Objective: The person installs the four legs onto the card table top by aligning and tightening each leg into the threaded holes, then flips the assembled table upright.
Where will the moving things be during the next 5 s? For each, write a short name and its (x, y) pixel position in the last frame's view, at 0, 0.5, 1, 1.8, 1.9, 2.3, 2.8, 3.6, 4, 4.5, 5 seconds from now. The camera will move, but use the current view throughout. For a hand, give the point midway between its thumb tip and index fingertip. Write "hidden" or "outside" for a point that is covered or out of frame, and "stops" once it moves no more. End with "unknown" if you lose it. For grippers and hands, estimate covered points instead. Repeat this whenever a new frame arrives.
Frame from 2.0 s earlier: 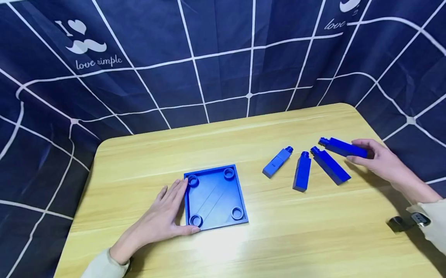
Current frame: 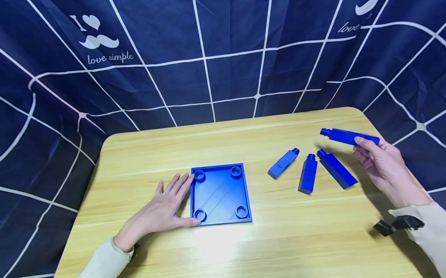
blue square table leg: (351, 137) (348, 139) (338, 138) (319, 142) (315, 143) (302, 147) (281, 152) (241, 157) (227, 163) (218, 161) (208, 161)
right hand: (369, 139) (366, 138) (352, 138) (332, 138) (329, 139) (314, 143) (292, 149) (251, 155) (237, 159) (227, 158) (216, 159)

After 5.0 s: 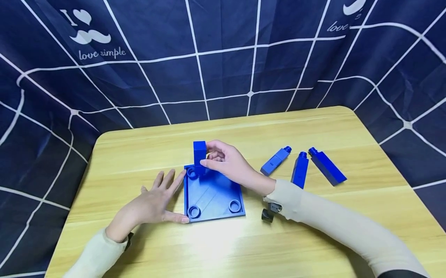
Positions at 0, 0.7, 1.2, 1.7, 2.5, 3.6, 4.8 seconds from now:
blue square table leg: (200, 158) (191, 155) (190, 159) (186, 164) stops
right hand: (207, 155) (199, 152) (197, 156) (194, 163) stops

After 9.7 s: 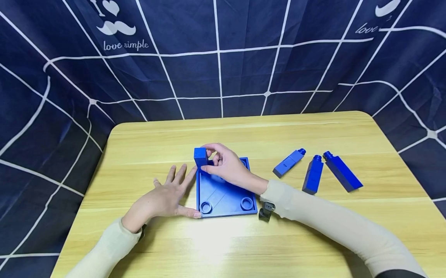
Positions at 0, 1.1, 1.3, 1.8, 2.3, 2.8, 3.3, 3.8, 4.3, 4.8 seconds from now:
right hand: (207, 158) (209, 161) (210, 161) (226, 161) (254, 160) (290, 152) (325, 149) (347, 150) (353, 158) (349, 166)

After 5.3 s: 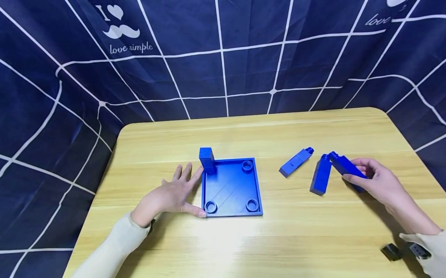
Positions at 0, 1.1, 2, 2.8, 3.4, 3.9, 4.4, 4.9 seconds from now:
blue square table leg: (349, 171) (358, 164) (363, 156) (354, 158) (351, 150) (335, 149) (319, 146) (307, 153)
right hand: (356, 171) (370, 163) (380, 154) (357, 156) (354, 154) (341, 150) (327, 150) (316, 154)

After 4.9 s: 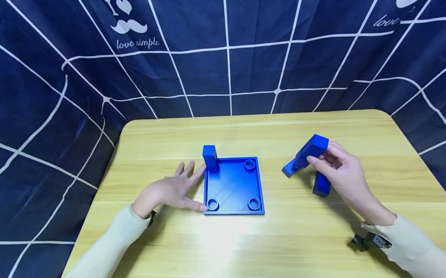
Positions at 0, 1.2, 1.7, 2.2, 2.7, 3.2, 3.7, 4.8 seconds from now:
blue square table leg: (311, 152) (272, 149) (262, 150) (254, 154) stops
right hand: (319, 154) (282, 148) (272, 148) (264, 151) (263, 153) (262, 153) (259, 151) (259, 158)

